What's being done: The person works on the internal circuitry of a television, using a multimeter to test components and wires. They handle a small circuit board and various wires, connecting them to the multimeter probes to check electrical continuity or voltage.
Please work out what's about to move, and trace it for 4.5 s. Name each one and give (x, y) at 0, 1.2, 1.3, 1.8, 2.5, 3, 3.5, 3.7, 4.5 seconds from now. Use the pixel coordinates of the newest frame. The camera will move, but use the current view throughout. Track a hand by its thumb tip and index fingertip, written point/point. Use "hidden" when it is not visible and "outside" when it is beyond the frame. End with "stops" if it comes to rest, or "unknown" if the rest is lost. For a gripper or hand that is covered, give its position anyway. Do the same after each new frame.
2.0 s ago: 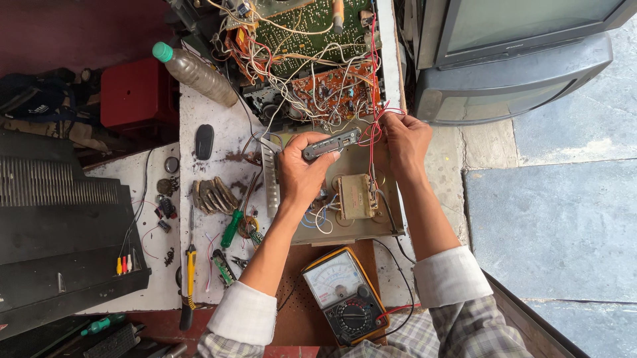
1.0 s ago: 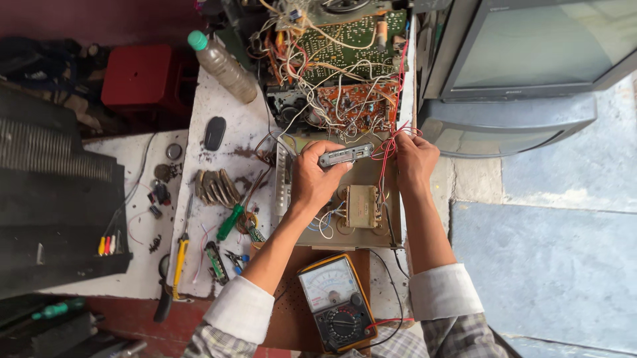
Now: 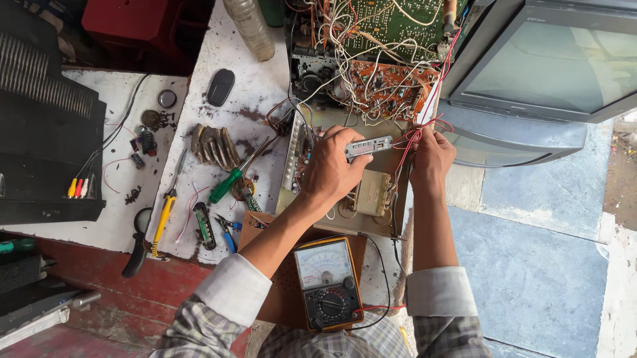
small black circuit module with white leads: (369, 147) (365, 150) (365, 149) (362, 151) (363, 149) (364, 155) (362, 156) (335, 132) (283, 183)
left hand: (369, 154)/(360, 142) (367, 159)/(357, 149) (366, 158)/(355, 147) (364, 159)/(353, 149) (365, 158)/(356, 148) (366, 163)/(355, 153) (362, 163)/(353, 149) (336, 145)/(329, 133) (287, 196)/(278, 179)
right hand: (423, 122)/(417, 129) (429, 128)/(424, 129) (431, 127)/(426, 131) (424, 132)/(422, 129) (423, 135)/(420, 128) (423, 134)/(419, 137) (430, 131)/(423, 134) (442, 133)/(432, 137) (444, 149)/(435, 153)

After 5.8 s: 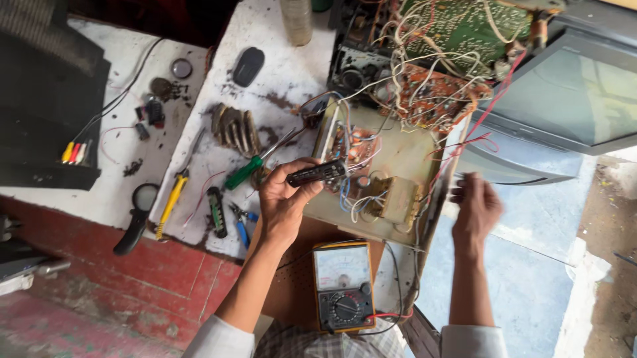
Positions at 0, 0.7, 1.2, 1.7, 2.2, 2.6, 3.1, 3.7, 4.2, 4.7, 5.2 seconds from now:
small black circuit module with white leads: (317, 173) (312, 167) (310, 161) (311, 163) (313, 160) (310, 160) (318, 171) (350, 172) (363, 180) (362, 185) (387, 161)
left hand: (321, 186)/(311, 168) (313, 180)/(306, 165) (310, 174)/(305, 157) (310, 176)/(306, 157) (312, 174)/(307, 154) (310, 172)/(306, 154) (318, 184)/(313, 162) (353, 185)/(343, 175) (366, 187)/(364, 167) (366, 195)/(373, 174) (404, 174)/(401, 151)
right hand: (476, 174)/(465, 178) (365, 128)/(357, 125) (356, 141)/(355, 135) (352, 131)/(355, 130) (352, 158)/(353, 153) (365, 148)/(367, 144) (389, 178)/(388, 162) (420, 164)/(420, 146) (428, 170)/(450, 144) (444, 180)/(439, 175) (455, 140)/(454, 137)

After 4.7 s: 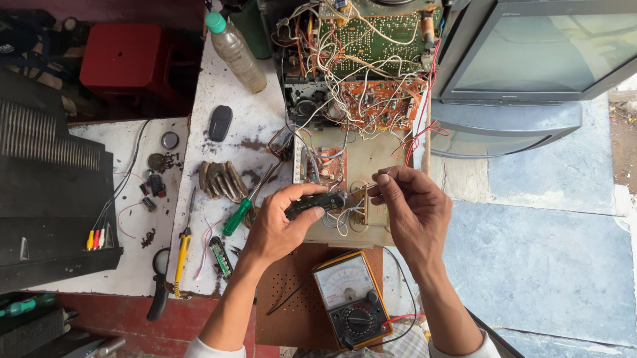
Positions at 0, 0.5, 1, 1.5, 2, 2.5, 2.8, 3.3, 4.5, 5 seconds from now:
small black circuit module with white leads: (316, 204) (332, 176) (356, 167) (366, 177) (359, 165) (366, 163) (366, 156) (367, 149) (372, 145) (373, 144)
bunch of thin red wires: (416, 137) (416, 137) (416, 137) (407, 146) (404, 141) (404, 141) (404, 141) (396, 138) stops
left hand: (321, 212)/(323, 190) (350, 183)/(343, 162) (367, 170)/(364, 159) (373, 183)/(376, 170) (368, 171)/(365, 160) (375, 176)/(370, 161) (376, 175)/(367, 166) (373, 164)/(371, 142) (377, 155)/(376, 135) (376, 155)/(376, 135)
right hand: (383, 179)/(380, 176) (384, 139)/(387, 135) (435, 151)/(430, 152) (394, 138)/(390, 146) (410, 160)/(405, 168) (403, 158)/(399, 162) (413, 160)/(422, 150) (408, 134)/(406, 135) (395, 136)/(406, 131) (404, 132)/(406, 132)

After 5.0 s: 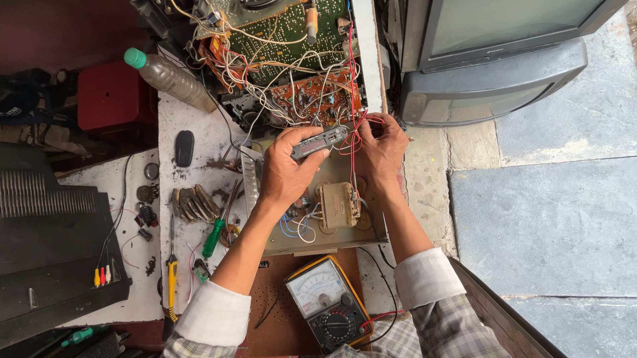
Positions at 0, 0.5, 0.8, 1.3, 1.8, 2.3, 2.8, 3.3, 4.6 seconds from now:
small black circuit module with white leads: (320, 142) (318, 142) (315, 143) (316, 144) (316, 145) (317, 145) (320, 146) (321, 146) (239, 182)
left hand: (325, 152)/(321, 132) (324, 153)/(319, 133) (321, 154)/(317, 132) (322, 155)/(317, 134) (322, 154)/(317, 135) (324, 155)/(319, 135) (326, 156)/(320, 137) (327, 155)/(322, 136) (249, 189)/(239, 177)
right hand: (364, 119)/(367, 117) (364, 120)/(363, 117) (368, 120)/(363, 121) (381, 114)/(375, 119) (364, 120)/(362, 121) (361, 121)/(362, 121) (364, 121)/(366, 121) (365, 121)/(365, 123) (298, 185)/(298, 176)

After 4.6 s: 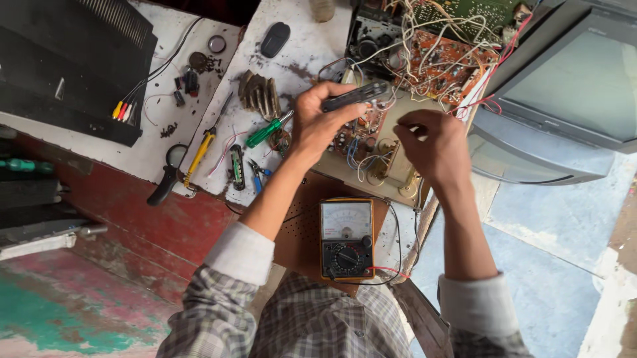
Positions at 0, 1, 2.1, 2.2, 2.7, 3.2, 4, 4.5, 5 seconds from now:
small black circuit module with white leads: (355, 96) (332, 94) (265, 111) (254, 141) (272, 211) (287, 211) (286, 229) (292, 230) (301, 231)
black multimeter probe lead: (399, 239) (399, 239) (399, 239) (400, 239) (403, 240) (412, 246) (421, 238) (381, 214) (350, 166)
red multimeter probe lead: (386, 270) (386, 270) (386, 270) (386, 270) (386, 270) (386, 270) (386, 270) (388, 266) (406, 276)
left hand: (361, 108)/(357, 92) (341, 101)/(333, 88) (267, 124)/(270, 114) (254, 155)/(252, 143) (279, 220)/(272, 198) (283, 214)/(281, 204) (320, 233)/(318, 232) (370, 208)/(361, 199) (381, 68)/(394, 72)
right hand: (402, 132)/(404, 124) (359, 113)/(364, 116) (321, 166)/(320, 161) (302, 203)/(304, 198) (374, 273)/(378, 265) (394, 271)/(398, 263) (392, 290)/(398, 286) (428, 265)/(405, 265) (446, 281)/(442, 283)

